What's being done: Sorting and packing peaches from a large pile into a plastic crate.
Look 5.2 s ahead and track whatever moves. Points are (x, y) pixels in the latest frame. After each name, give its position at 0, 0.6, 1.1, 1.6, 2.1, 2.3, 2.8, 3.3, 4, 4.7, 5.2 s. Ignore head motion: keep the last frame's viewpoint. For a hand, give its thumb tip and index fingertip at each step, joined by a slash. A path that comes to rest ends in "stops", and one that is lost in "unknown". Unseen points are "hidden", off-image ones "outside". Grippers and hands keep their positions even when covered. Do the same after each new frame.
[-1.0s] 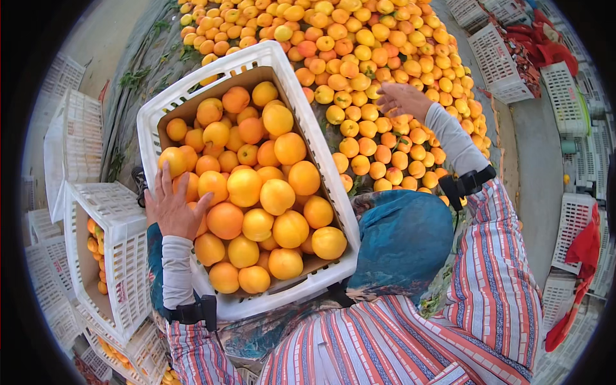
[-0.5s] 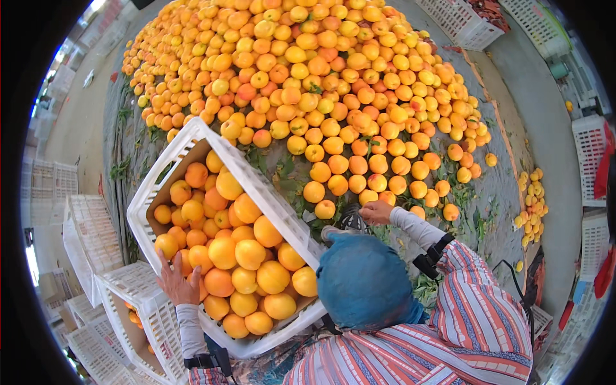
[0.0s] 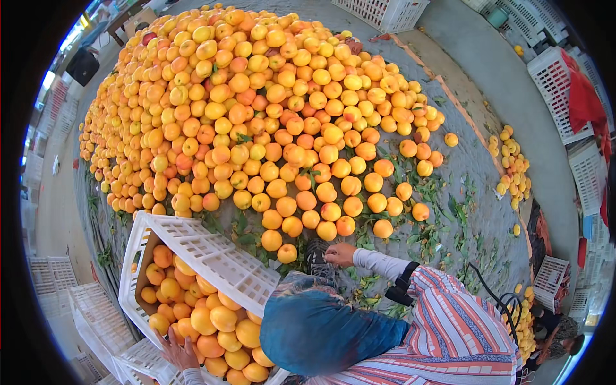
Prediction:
white plastic crate of peaches: (207, 298) (202, 300) (200, 300) (201, 295) (202, 296) (203, 298) (214, 309) (208, 321) (209, 321) (207, 297) (207, 296)
large yellow-orange peach: hidden hidden hidden (393, 87) (392, 86) (376, 99) (224, 187) (172, 295) (185, 303) stops
left hand: (187, 339)/(169, 329) (186, 341)/(169, 332) (185, 353)/(169, 344) (186, 351)/(169, 342) (183, 347)/(167, 338) (183, 342)/(170, 334) (194, 329)/(173, 323) (195, 332)/(174, 326) (196, 335)/(174, 329) (187, 337)/(169, 330) (183, 337)/(168, 329)
right hand: (324, 258)/(327, 259) (334, 116)/(339, 106) (334, 112)/(333, 102) (383, 82)/(399, 79) (402, 84)/(400, 86) (401, 93)/(380, 92) (239, 158)/(225, 172) (163, 293)/(174, 285) (162, 289)/(171, 276) (327, 225)/(331, 224) (346, 149)/(348, 144)

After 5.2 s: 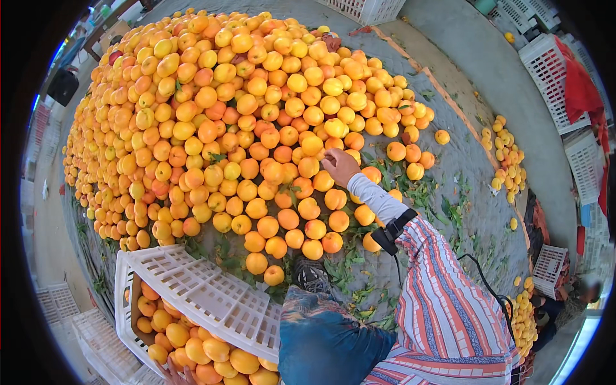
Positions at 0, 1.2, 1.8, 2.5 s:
yellow peach: (357, 100) (352, 117) hidden hidden
red-blushed orange peach: (382, 98) (382, 98) (384, 95) (377, 127)
left hand: (183, 365)/(167, 358) outside/(164, 382) unknown
right hand: (323, 163)/(326, 157) (356, 128)/(365, 108) (373, 101)/(387, 90) (390, 123)/(365, 123)

